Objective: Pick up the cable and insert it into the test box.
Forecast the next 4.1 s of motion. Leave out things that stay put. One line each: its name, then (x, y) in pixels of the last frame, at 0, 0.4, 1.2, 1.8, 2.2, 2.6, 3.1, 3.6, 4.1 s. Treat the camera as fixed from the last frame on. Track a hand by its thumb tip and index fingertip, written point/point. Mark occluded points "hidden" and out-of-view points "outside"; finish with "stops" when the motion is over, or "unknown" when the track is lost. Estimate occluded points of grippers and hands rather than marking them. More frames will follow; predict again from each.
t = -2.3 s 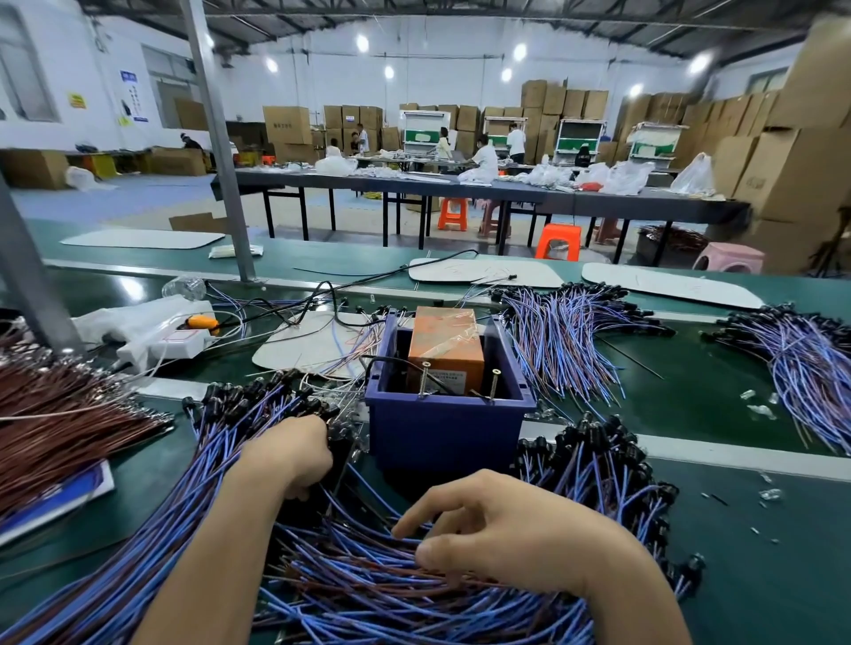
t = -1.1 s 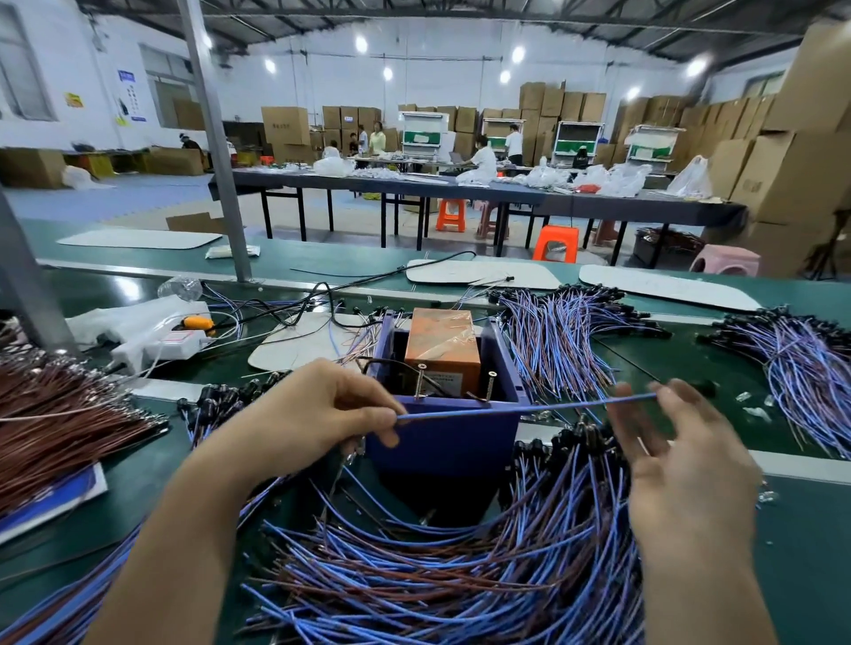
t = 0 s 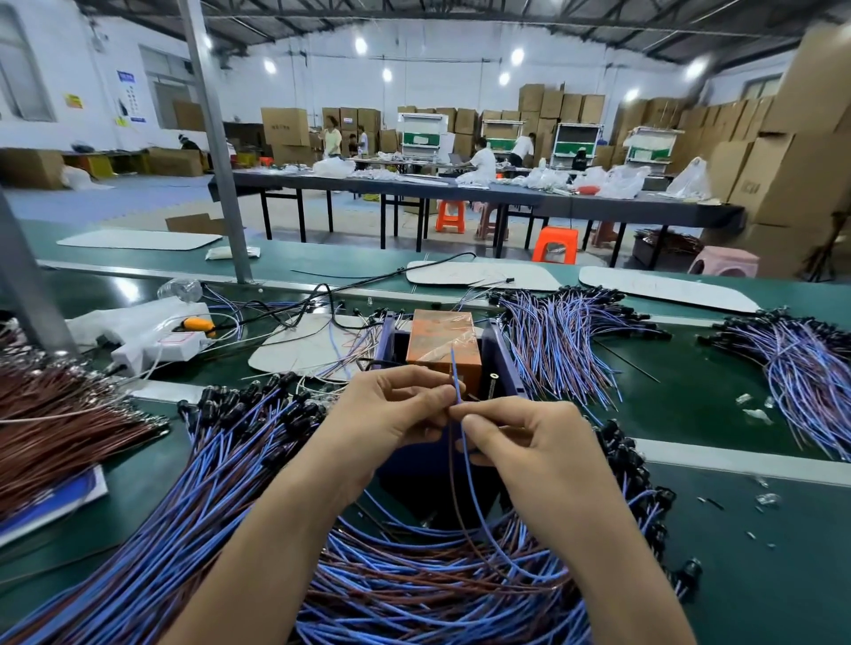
blue and brown cable with black socket: (516, 568) (495, 564) (495, 565) hidden hidden hidden hidden hidden hidden
blue and brown cable with black socket: hidden hidden hidden hidden (285, 470) (445, 397) (533, 480) (524, 493) (521, 507)
left hand: (458, 395)/(466, 396) (424, 410)/(432, 419) (380, 374)/(388, 407) (301, 420)/(299, 411) (379, 359)/(375, 344) (444, 397)/(457, 393) (382, 397)/(366, 381) (437, 380)/(443, 372) (444, 400)/(429, 389)
right hand: (460, 418)/(442, 410) (507, 451)/(485, 456) (446, 492)/(434, 477) (423, 491)/(414, 485) (391, 453)/(366, 416) (560, 359)/(532, 353) (643, 429)/(645, 422) (470, 412)/(472, 392) (519, 426)/(508, 421)

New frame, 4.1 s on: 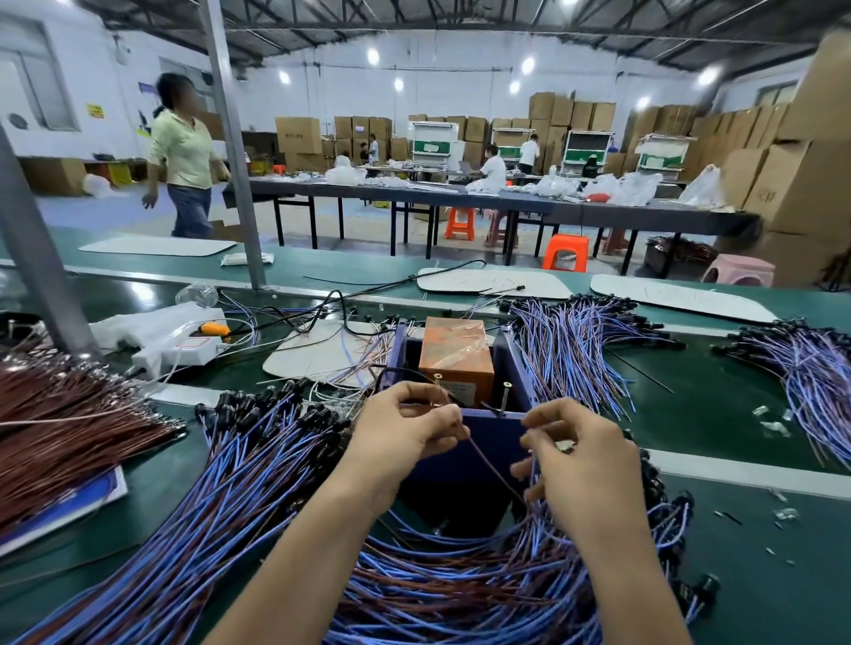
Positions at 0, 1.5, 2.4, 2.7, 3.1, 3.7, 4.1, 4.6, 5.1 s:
blue and brown cable with black socket: (535, 516) (500, 545) hidden hidden hidden hidden hidden hidden hidden
blue and brown cable with black socket: hidden hidden (301, 478) (454, 438) (561, 474) (524, 538) (520, 547) (536, 566) (537, 568)
left hand: (457, 407)/(443, 396) (378, 435)/(373, 442) (376, 356)/(370, 348) (481, 380)/(491, 387) (414, 447)/(413, 458) (439, 411)/(442, 402) (450, 394)/(440, 404) (447, 433)/(459, 439) (450, 424)/(464, 438)
right hand: (532, 434)/(522, 430) (461, 517)/(433, 487) (429, 472)/(406, 457) (464, 426)/(447, 403) (654, 432)/(657, 417) (502, 434)/(497, 428) (499, 425)/(487, 430) (520, 462)/(507, 476) (509, 464)/(489, 464)

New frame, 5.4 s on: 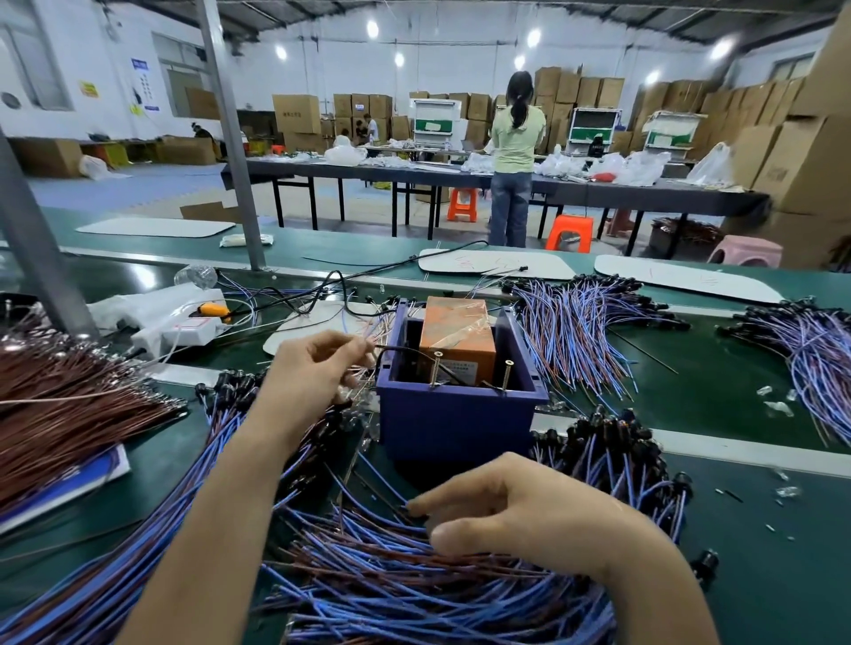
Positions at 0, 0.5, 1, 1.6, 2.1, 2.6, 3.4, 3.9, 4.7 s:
blue and brown cable with black socket: hidden hidden (241, 455) (409, 408) (602, 428) (566, 581) (518, 589) (539, 573) (537, 582)
left hand: (364, 342)/(373, 350) (311, 405)/(317, 395) (316, 366)/(312, 365) (461, 373)/(478, 344) (438, 403)/(440, 412) (473, 434)/(479, 433) (487, 381)/(492, 374) (434, 399)/(443, 413) (430, 409)/(439, 422)
right hand: (419, 536)/(399, 510) (427, 515)/(405, 486) (429, 495)/(409, 458) (498, 403)/(468, 347) unknown

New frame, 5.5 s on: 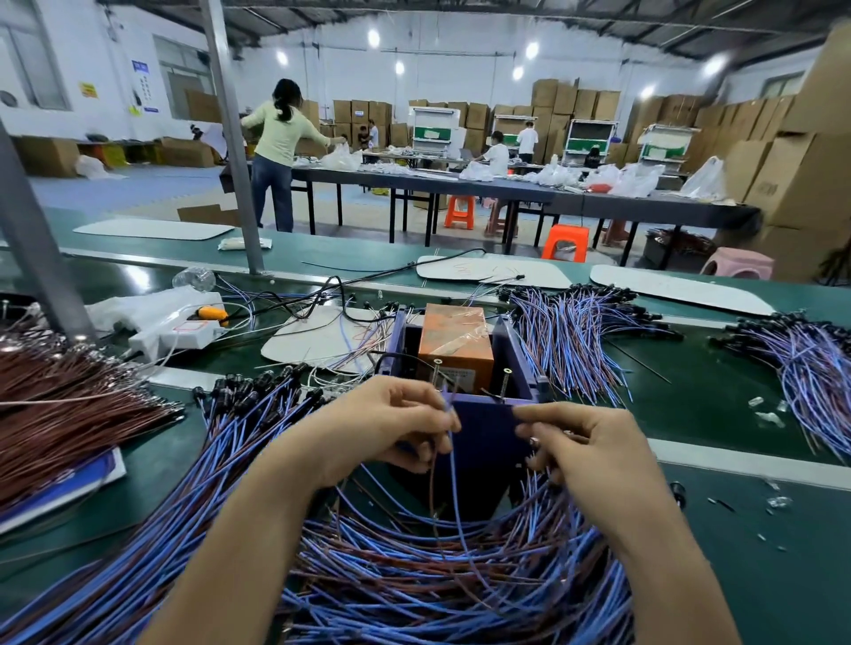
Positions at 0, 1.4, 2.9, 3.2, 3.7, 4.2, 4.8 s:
blue and brown cable with black socket: hidden (341, 416) (539, 485) (546, 490) (548, 504) (530, 510) (529, 512)
left hand: (456, 432)/(459, 435) (412, 351)/(428, 341) (445, 436)/(448, 431) (434, 412)/(432, 409) (452, 378)/(464, 372) (454, 388)/(456, 396) (437, 400)/(441, 417)
right hand: (530, 428)/(508, 416) (514, 413)/(491, 410) (462, 440)/(433, 397) (458, 420)/(429, 410) (481, 400)/(473, 406) (528, 403)/(512, 392) (537, 408)/(530, 417)

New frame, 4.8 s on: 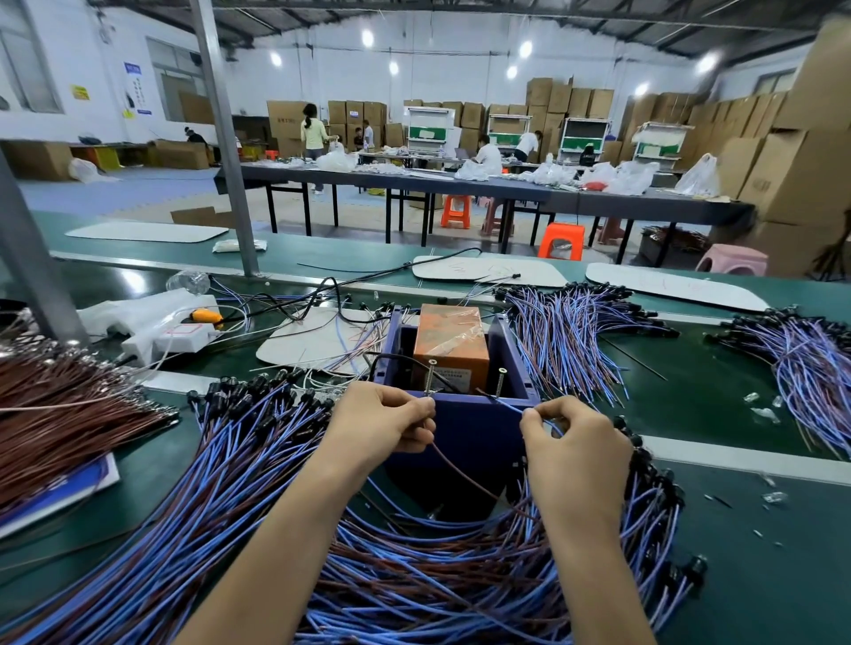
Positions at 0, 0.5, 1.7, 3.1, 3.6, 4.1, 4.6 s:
blue and brown cable with black socket: hidden hidden (204, 446) (522, 509) (536, 503) (511, 521) (511, 529)
left hand: (432, 401)/(437, 418) (432, 402)/(437, 417) (291, 371)/(296, 356) (430, 442)/(435, 436) (420, 397)/(421, 369) (446, 403)/(450, 408) (427, 414)/(432, 424)
right hand: (533, 408)/(526, 416) (536, 408)/(529, 418) (439, 449)/(421, 453) (464, 443)/(458, 415) (451, 414)/(449, 425) (514, 414)/(499, 398) (519, 429)/(506, 403)

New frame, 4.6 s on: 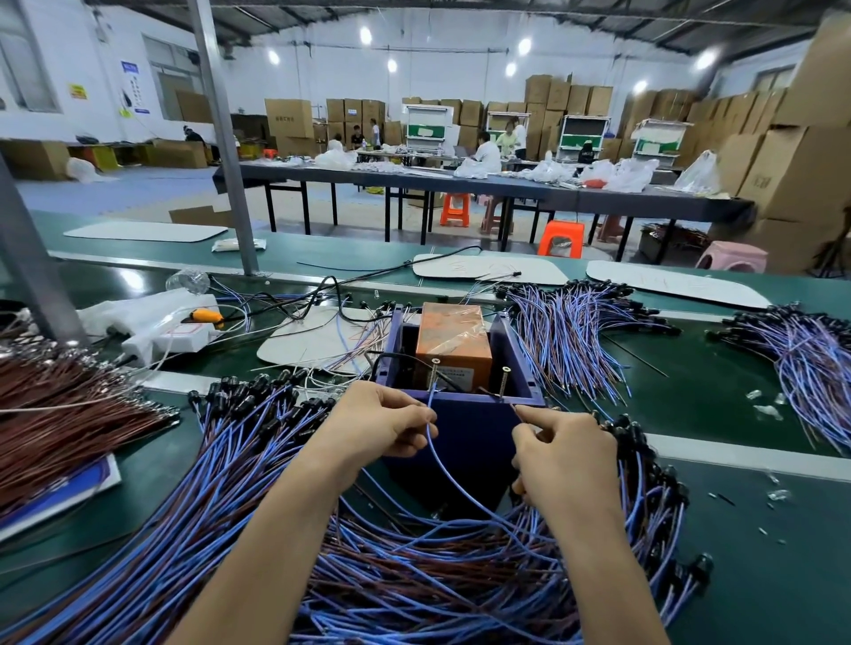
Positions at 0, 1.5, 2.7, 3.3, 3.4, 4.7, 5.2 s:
blue and brown cable with black socket: hidden hidden (484, 408) (508, 500) (504, 511) (484, 393) (524, 537)
left hand: (430, 413)/(435, 423) (331, 441)/(328, 423) (411, 407)/(407, 419) (362, 386)/(359, 384) (378, 383)/(378, 377) (384, 314)/(414, 310) (488, 398)/(513, 422)
right hand: (523, 428)/(510, 401) (436, 462)/(411, 459) (586, 395)/(607, 389) (615, 450)/(609, 431) (608, 439)/(597, 425) (594, 417)/(589, 390) (539, 408)/(517, 399)

